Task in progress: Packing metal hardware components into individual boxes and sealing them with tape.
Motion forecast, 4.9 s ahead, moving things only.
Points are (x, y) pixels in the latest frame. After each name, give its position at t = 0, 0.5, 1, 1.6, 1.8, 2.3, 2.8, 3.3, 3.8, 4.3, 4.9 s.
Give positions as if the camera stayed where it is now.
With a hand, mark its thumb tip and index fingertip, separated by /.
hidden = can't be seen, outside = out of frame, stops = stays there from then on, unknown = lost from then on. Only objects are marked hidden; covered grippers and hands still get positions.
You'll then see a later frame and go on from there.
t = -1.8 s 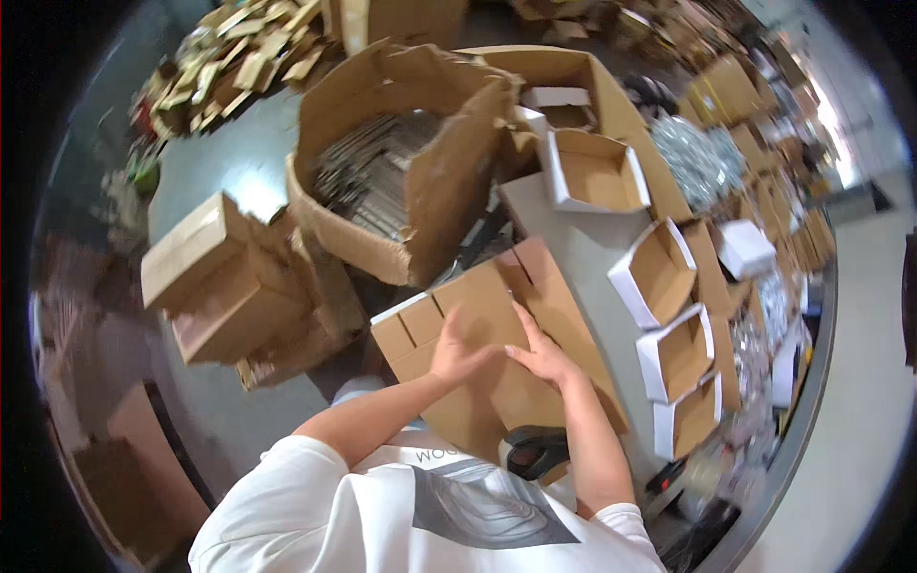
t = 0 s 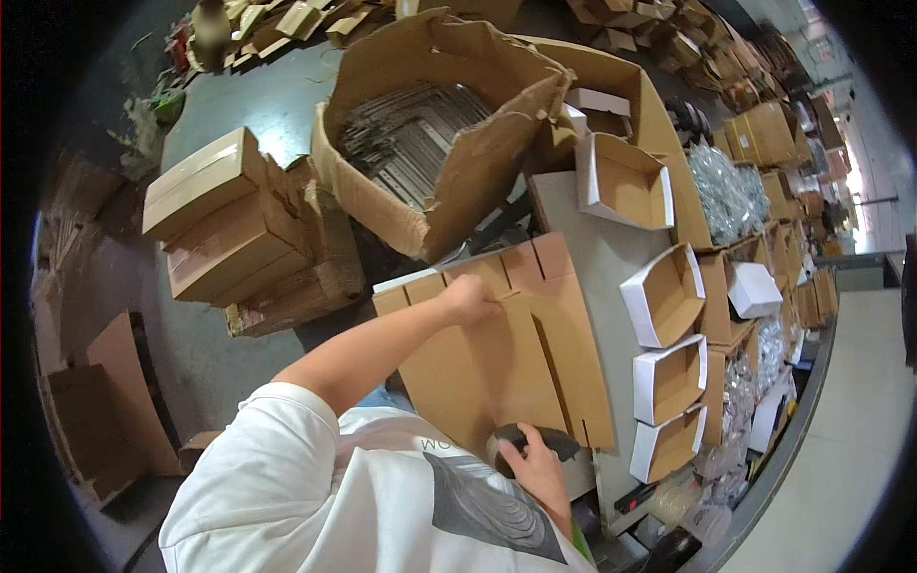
brown folded cardboard box: (473, 370) (479, 367) (474, 367) (476, 383) (470, 378) (462, 381) (458, 373) (465, 367) (447, 358) (443, 361) (429, 373)
black tape dispenser: (533, 446) (508, 311) (523, 370) (516, 353) (521, 366) (521, 453) (521, 453) (521, 453) (521, 453) (517, 458) (539, 488)
left hand: (496, 312)/(489, 306) (485, 249)/(508, 276) (487, 272)/(491, 294) (477, 294)/(465, 291) (494, 312)/(488, 303) (484, 327)/(454, 323) (546, 449)/(553, 427) (536, 442)/(534, 431) (514, 438)/(516, 429) (511, 441)/(515, 436) (523, 451)/(507, 439)
right hand: (511, 438)/(529, 418) (502, 351)/(532, 316) (516, 404)/(538, 361) (519, 386)/(529, 342) (523, 409)/(531, 362) (528, 482)/(559, 474) (490, 444)/(524, 457) (497, 451)/(522, 455) (482, 441)/(488, 435) (512, 476)/(532, 471) (544, 497)/(551, 493)

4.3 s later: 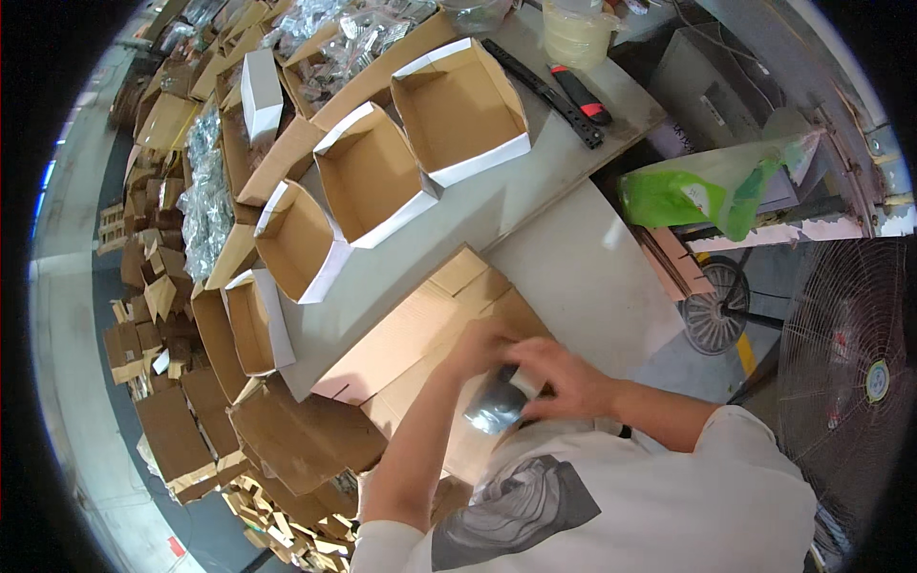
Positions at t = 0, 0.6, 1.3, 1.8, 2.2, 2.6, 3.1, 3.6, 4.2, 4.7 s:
brown folded cardboard box: (476, 401) (487, 417) (499, 395) (484, 440) (454, 558) (465, 553) (455, 554) (455, 554) hidden hidden
black tape dispenser: (500, 400) (575, 301) (590, 258) (577, 274) stops
left hand: (519, 351)/(517, 341) (521, 347)/(519, 354) (553, 409)/(534, 357) (502, 474)/(457, 438) (460, 572)/(420, 568) (457, 553)/(426, 554) (402, 479)/(378, 478) (377, 429)/(375, 422) (380, 412)/(378, 409) (388, 453)/(373, 443)
right hand: (526, 399)/(523, 366) (585, 294)/(590, 266) (601, 299)/(604, 281) outside outside (422, 529)/(412, 521) (560, 306)/(564, 292) (551, 387)/(550, 365) (552, 390)/(557, 376) (532, 386)/(539, 376)

